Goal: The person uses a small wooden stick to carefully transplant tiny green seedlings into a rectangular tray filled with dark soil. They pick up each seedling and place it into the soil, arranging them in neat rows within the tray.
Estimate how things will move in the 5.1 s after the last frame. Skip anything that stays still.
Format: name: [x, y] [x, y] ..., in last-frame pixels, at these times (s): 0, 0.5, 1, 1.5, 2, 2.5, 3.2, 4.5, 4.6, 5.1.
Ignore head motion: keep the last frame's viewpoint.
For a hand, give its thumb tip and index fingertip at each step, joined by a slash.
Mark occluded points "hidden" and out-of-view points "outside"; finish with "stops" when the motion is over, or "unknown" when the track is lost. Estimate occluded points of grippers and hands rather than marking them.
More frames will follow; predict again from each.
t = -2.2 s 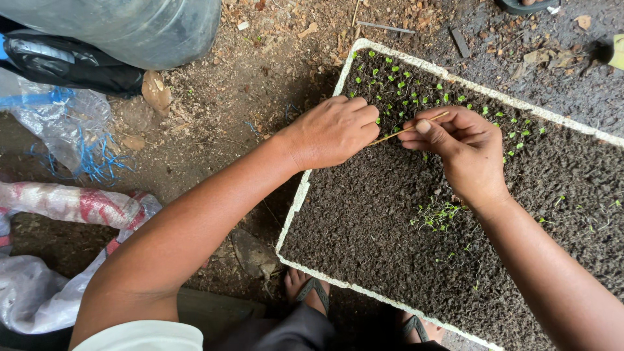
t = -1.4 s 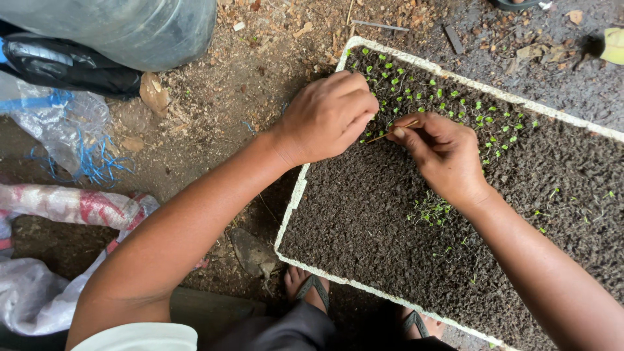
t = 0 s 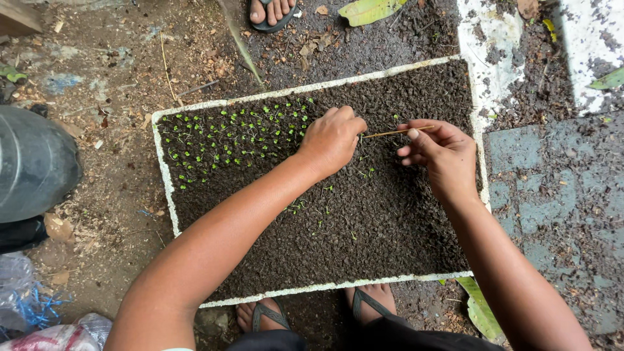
thin wooden stick: [400, 132] [397, 129] [324, 136] [223, 152] [224, 150] [220, 152] [220, 159] [396, 158] [395, 158] [385, 153]
tiny green seedling: [361, 137] [359, 136] [249, 146] [215, 180] hidden hidden [201, 179] hidden hidden hidden
tiny green seedling: hidden hidden hidden hidden hidden hidden hidden [366, 168] [364, 169] [294, 151]
left hand: [354, 135]/[360, 132] [355, 134]/[357, 135] [244, 140]/[247, 144] [211, 174]/[213, 179] [213, 166]/[212, 175] [211, 166]/[212, 174] [198, 151]/[198, 155] [360, 159]/[363, 157] [359, 156]/[362, 157] [286, 147]/[285, 151]
right hand: [411, 129]/[411, 123] [412, 127]/[412, 120] [340, 128]/[339, 123] [228, 145]/[226, 140] [226, 142]/[226, 138] [222, 145]/[221, 142] [225, 154]/[228, 152] [408, 162]/[407, 153] [407, 162]/[406, 153] [403, 154]/[402, 146]

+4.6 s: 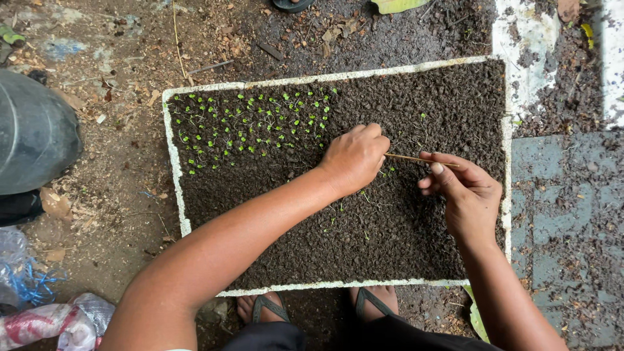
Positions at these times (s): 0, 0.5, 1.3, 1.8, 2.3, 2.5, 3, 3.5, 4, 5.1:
thin wooden stick: [422, 160] [415, 155] [258, 134] [258, 137] [248, 151] [250, 150] [466, 114] [482, 121] [482, 122] [292, 136]
tiny green seedling: [383, 168] [317, 144] hidden hidden [222, 165] [222, 165] hidden hidden hidden hidden
tiny green seedling: [423, 116] [423, 116] [423, 116] [423, 116] [423, 116] [423, 116] [423, 116] [423, 116] [431, 119] [246, 154]
left hand: [379, 154]/[383, 155] [309, 140]/[308, 144] [243, 151]/[243, 157] [240, 145]/[245, 149] [223, 120]/[226, 123] [237, 115]/[224, 120] [338, 121]/[336, 127] [403, 116]/[410, 115] [420, 107]/[423, 116] [241, 139]/[239, 141]
right hand: [435, 165]/[435, 156] [435, 157]/[435, 149] [261, 130]/[261, 128] [262, 130]/[261, 127] [253, 149]/[248, 146] [254, 149]/[256, 144] [492, 114]/[497, 111] [503, 123]/[506, 118] [502, 124]/[504, 117] [304, 128]/[305, 122]

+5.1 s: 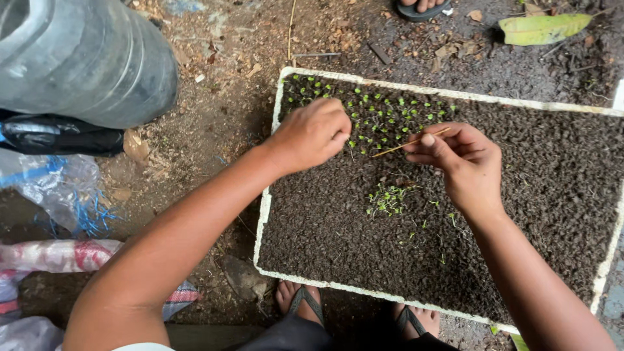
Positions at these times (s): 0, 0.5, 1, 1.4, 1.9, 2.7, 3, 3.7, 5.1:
thin wooden stick: [409, 143] [386, 144] [388, 145] [374, 151] [422, 152] [505, 209] [498, 210] [491, 204] [414, 149]
tiny green seedling: hidden hidden hidden hidden hidden [449, 213] [452, 214] [435, 197] [364, 159]
left hand: [344, 132]/[341, 133] [357, 147]/[352, 148] [360, 149]/[354, 149] [341, 134]/[340, 141] [345, 174]/[321, 182] [440, 202]/[432, 205] [445, 200]/[436, 204] [435, 179]/[426, 186] [361, 155]/[361, 153]
right hand: [427, 138]/[427, 133] [397, 140]/[396, 136] [398, 141]/[396, 138] [382, 148]/[381, 144] [446, 152]/[449, 150] [529, 212]/[527, 205] [518, 209]/[516, 203] [511, 202]/[511, 197] [429, 146]/[428, 141]

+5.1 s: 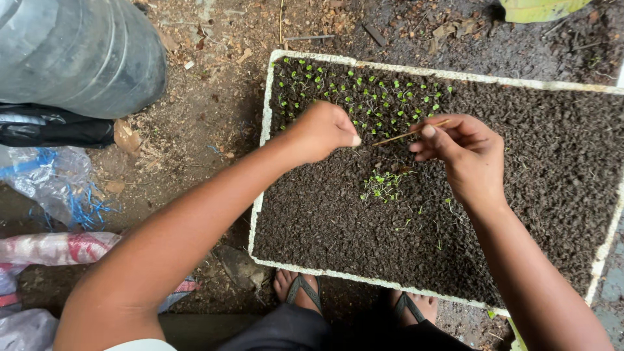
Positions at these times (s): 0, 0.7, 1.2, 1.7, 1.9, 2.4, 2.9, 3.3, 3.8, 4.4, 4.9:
thin wooden stick: [409, 134] [403, 128] [390, 134] [515, 148] [550, 179] [527, 187] [529, 188] [516, 166] [426, 129] [422, 128] [415, 132]
tiny green seedling: hidden hidden hidden [478, 187] [478, 187] [477, 186] [476, 188] [417, 141] [380, 140] stops
left hand: [356, 141]/[356, 140] [365, 133]/[368, 142] [359, 111]/[362, 125] [387, 130]/[389, 134] [432, 161]/[432, 169] [464, 197]/[456, 188] [463, 179]/[459, 191] [408, 137]/[408, 137] [376, 137]/[377, 143] [380, 129]/[375, 142] [376, 127]/[375, 143]
right hand: [425, 130]/[425, 124] [417, 120]/[417, 116] [401, 131]/[399, 129] [540, 148]/[542, 144] [579, 180]/[582, 177] [550, 188]/[552, 185] [552, 188]/[553, 185] [538, 167]/[542, 162] [440, 124]/[442, 120] [436, 119]/[437, 116] [423, 125]/[423, 123]

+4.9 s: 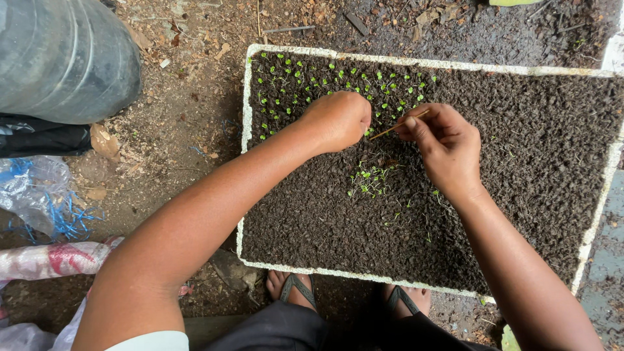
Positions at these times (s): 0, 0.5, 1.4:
left hand: [360, 121]/[359, 138] [372, 100]/[374, 111] [355, 78]/[359, 83]
right hand: [406, 118]/[406, 116] [397, 124]/[402, 121] [435, 96]/[431, 97]

